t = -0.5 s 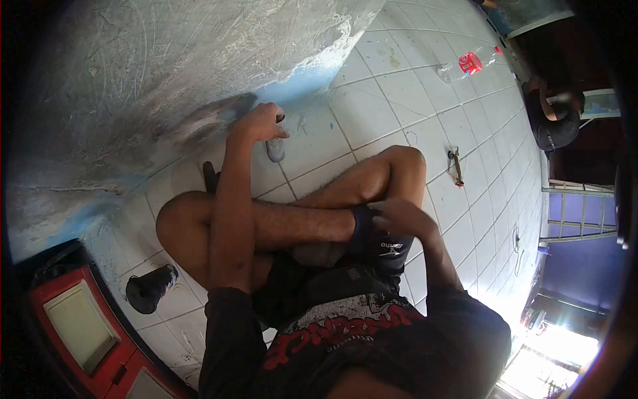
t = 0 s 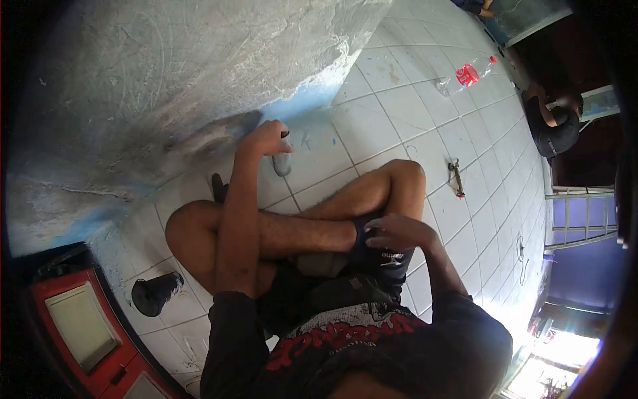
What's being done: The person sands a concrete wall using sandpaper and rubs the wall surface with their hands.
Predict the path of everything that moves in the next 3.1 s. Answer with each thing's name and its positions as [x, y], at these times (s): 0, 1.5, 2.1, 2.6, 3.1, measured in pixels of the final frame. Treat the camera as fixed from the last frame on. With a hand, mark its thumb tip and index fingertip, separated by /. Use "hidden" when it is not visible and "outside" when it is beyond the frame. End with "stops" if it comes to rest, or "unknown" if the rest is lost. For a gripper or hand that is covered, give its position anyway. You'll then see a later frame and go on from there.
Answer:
gray piece of sandpaper: [282, 158] [313, 142] [317, 136] [315, 134] [313, 140]
left hand: [288, 150]/[278, 143] [311, 134]/[307, 124] [311, 130]/[304, 123] [307, 136]/[304, 127] [307, 138]/[309, 127]
right hand: [371, 244]/[367, 225] [314, 145]/[310, 137] [321, 142]/[320, 132] [323, 140]/[319, 131] [322, 139]/[312, 134]

